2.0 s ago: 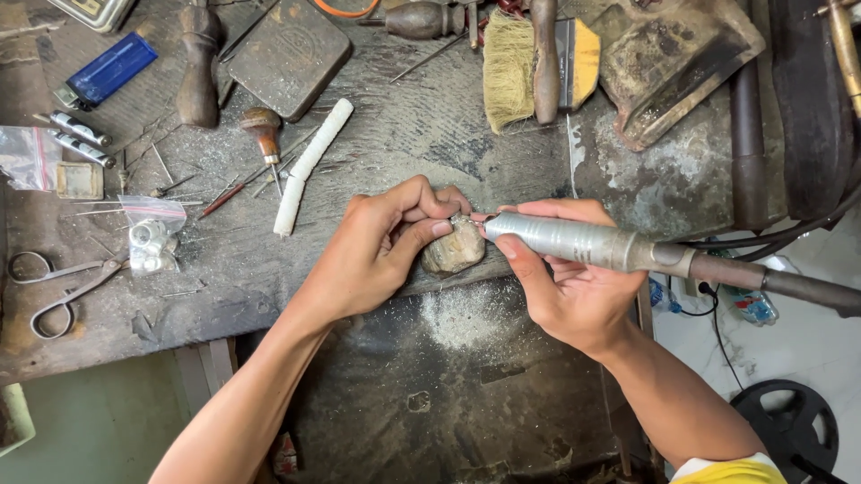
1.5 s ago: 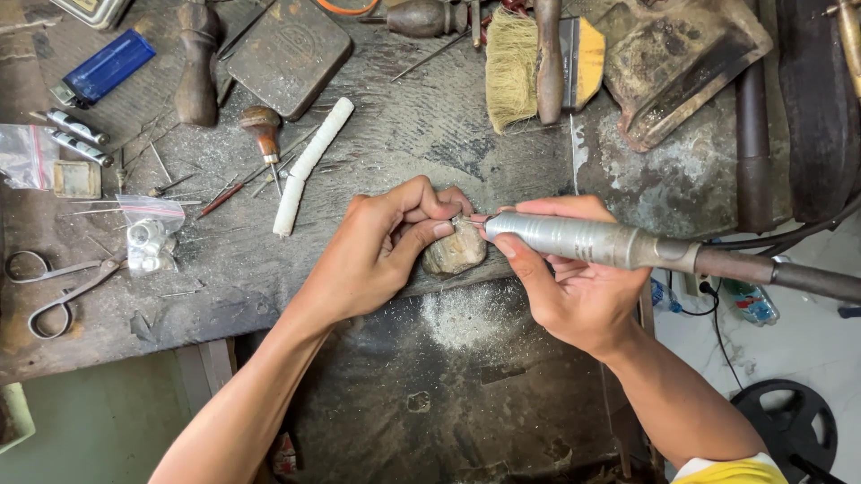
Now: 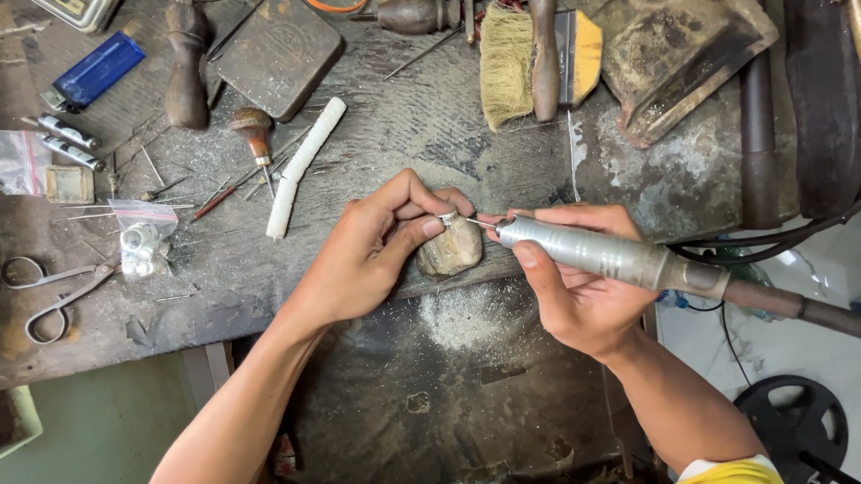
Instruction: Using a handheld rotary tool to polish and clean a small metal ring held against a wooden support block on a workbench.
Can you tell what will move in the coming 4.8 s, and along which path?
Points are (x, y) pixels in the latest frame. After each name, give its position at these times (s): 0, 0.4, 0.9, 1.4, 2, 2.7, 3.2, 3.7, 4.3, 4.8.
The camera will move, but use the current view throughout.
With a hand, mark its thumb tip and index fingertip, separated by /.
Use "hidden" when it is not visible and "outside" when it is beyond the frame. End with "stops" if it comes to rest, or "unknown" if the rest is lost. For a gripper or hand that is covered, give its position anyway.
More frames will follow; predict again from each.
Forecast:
silver rotary tool handpiece: (608, 257) (616, 258) (628, 236) (613, 249) (590, 255) (584, 259) (583, 259) (597, 264) (613, 261) (629, 238)
left hand: (437, 219)/(445, 223) (437, 219)/(443, 222) (435, 217)/(444, 219) (440, 222)/(454, 209) (443, 227)/(425, 235) (440, 230)/(423, 238) (440, 229)/(422, 238) (436, 224)/(438, 229) (438, 225)/(443, 223) (440, 221)/(456, 205)
right hand: (518, 251)/(545, 218) (533, 248)/(559, 212) (561, 232)/(600, 199) (535, 251)/(572, 223) (514, 251)/(546, 222) (489, 255)/(513, 219) (489, 251)/(509, 218) (509, 253)/(532, 222) (535, 249)/(567, 214) (576, 230)/(634, 205)

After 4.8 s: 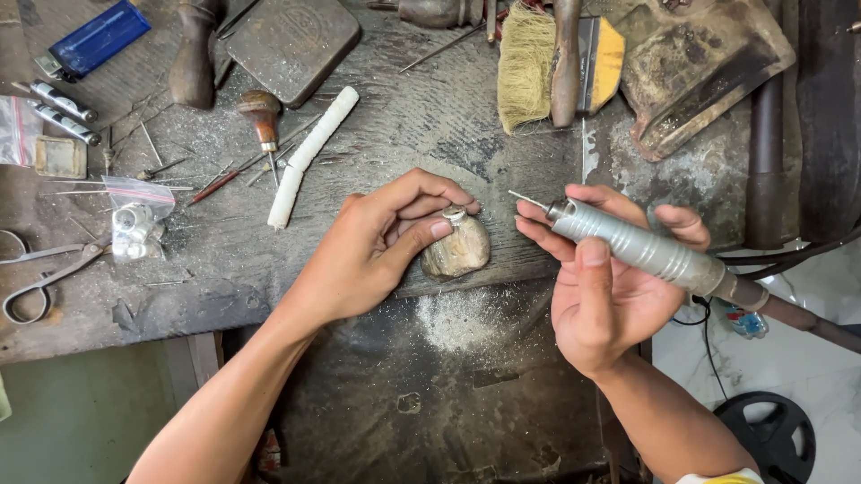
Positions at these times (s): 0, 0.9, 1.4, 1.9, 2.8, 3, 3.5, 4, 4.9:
silver rotary tool handpiece: (643, 250) (605, 262) (595, 271) (590, 263) (588, 265) (590, 264) (614, 289) (602, 303) (637, 240)
small silver ring: (455, 215) (458, 219) (459, 224) (458, 224) (459, 223) (459, 223) (464, 220) (469, 234) (456, 218)
left hand: (450, 221)/(468, 206) (451, 226)/(447, 227) (449, 227)/(437, 231) (447, 228)/(429, 236) (446, 228)/(432, 235) (448, 229)/(432, 235) (452, 219)/(478, 200) (456, 230)/(486, 213) (451, 224)/(437, 228)
right hand: (589, 239)/(650, 217) (526, 254)/(557, 228) (514, 256)/(549, 229) (497, 251)/(529, 221) (493, 254)/(521, 222) (497, 253)/(525, 222) (546, 265)/(592, 233) (542, 289)/(577, 255) (572, 230)/(598, 196)

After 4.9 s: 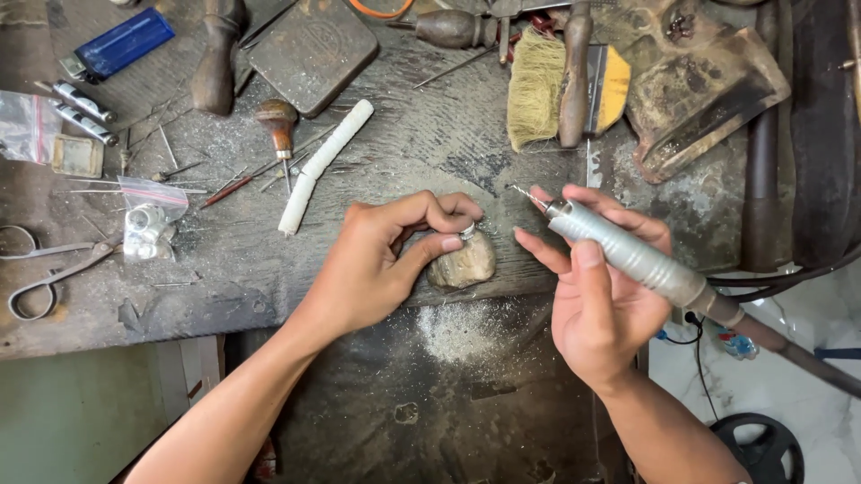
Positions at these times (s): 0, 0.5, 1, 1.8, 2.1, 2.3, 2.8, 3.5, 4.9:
silver rotary tool handpiece: (640, 261) (624, 270) (605, 288) (596, 280) (596, 278) (595, 279) (609, 281) (603, 284) (592, 296)
left hand: (460, 238)/(447, 242) (463, 237)/(466, 229) (461, 238)/(442, 242) (460, 237)/(441, 244) (460, 236)/(440, 246) (461, 237)/(442, 245) (461, 236)/(442, 242) (463, 237)/(446, 240) (459, 242)/(441, 251)
right hand: (577, 249)/(604, 217) (551, 261)/(581, 237) (528, 269)/(560, 244) (507, 260)/(533, 233) (509, 261)/(531, 236) (507, 261)/(528, 235) (524, 267)/(547, 238) (522, 267)/(544, 239) (499, 269)/(524, 240)

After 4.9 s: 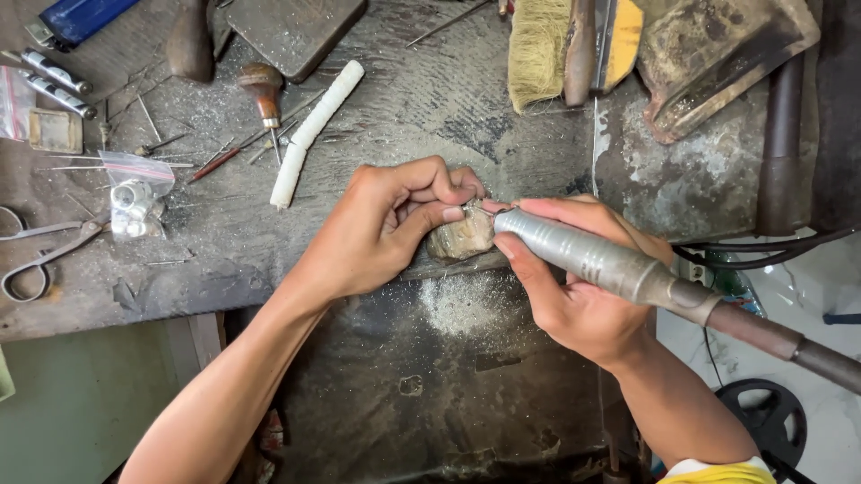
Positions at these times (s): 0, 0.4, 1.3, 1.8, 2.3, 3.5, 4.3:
silver rotary tool handpiece: (600, 262) (621, 259) (610, 252) (632, 258) (615, 243) (613, 218) (612, 216)
small silver ring: (471, 206) (467, 204) (469, 206) (462, 189) (456, 181) stops
left hand: (459, 210)/(439, 221) (457, 208)/(444, 214) (455, 207)/(441, 216) (460, 199)/(479, 176) (452, 181)/(457, 170) (446, 172)/(447, 171) (456, 200)/(455, 162)
right hand: (501, 238)/(527, 205) (529, 236)/(556, 208) (509, 234)/(530, 203) (542, 237)/(560, 206) (545, 229)/(561, 191) (546, 216)/(561, 180) (548, 213)/(559, 180)

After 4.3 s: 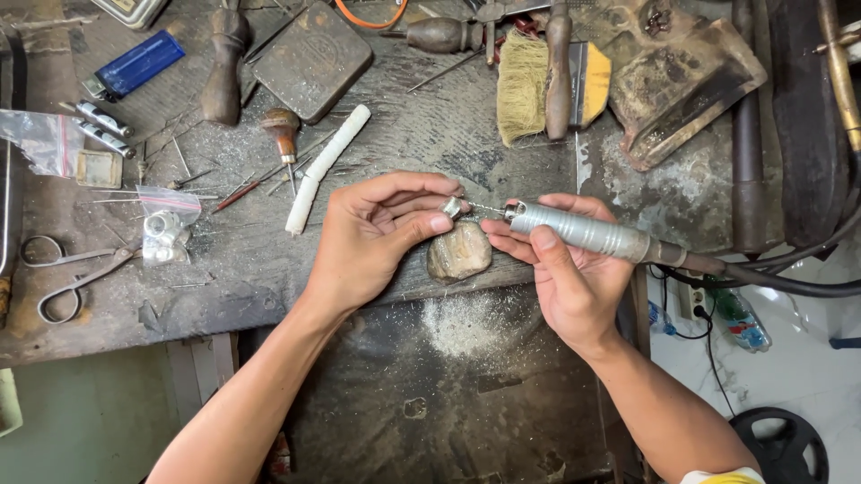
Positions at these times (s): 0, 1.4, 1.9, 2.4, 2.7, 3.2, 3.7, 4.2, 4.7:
silver rotary tool handpiece: (592, 234) (579, 234) (577, 237) (574, 236) (575, 238) (572, 243) (568, 246) (597, 238) (605, 229)
small silver ring: (453, 207) (427, 211) (420, 208) (418, 208) (418, 208) hidden hidden hidden (457, 226)
white wax stick: (323, 165) (323, 165) (323, 165) (323, 165) (316, 157) (420, 212) (435, 221) (344, 165) (344, 165)
left hand: (452, 222)/(450, 188) (432, 220)/(431, 199) (443, 230)/(430, 221) (383, 202)/(392, 185) (327, 175)/(310, 156) (415, 219)/(406, 192) (428, 225)/(421, 212) (428, 225)/(450, 192) (455, 234)/(462, 220)
right hand: (535, 232)/(544, 203) (526, 236)/(533, 205) (527, 238)/(535, 207) (526, 240)/(527, 205) (526, 241)/(525, 205) (520, 247)/(523, 210) (516, 250)/(521, 214) (559, 237)/(584, 194) (566, 229)/(571, 200)

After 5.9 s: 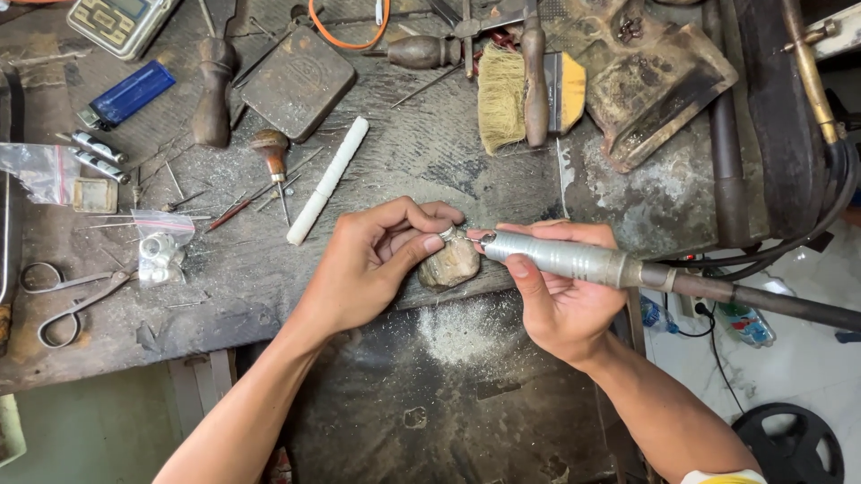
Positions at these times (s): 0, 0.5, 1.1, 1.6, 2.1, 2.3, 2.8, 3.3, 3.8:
left hand: (440, 239)/(447, 231) (442, 242)/(441, 240) (442, 242)/(438, 242) (443, 242)/(438, 242) (444, 241)/(439, 242) (444, 241)/(437, 244) (445, 241)/(437, 247) (443, 243)/(437, 248) (441, 241)/(423, 247)
right hand: (516, 258)/(542, 235) (512, 257)/(541, 235) (512, 258)/(542, 234) (510, 257)/(541, 233) (506, 256)/(540, 234) (507, 256)/(540, 233) (502, 255)/(544, 222) (501, 255)/(540, 219) (493, 253)/(515, 226)

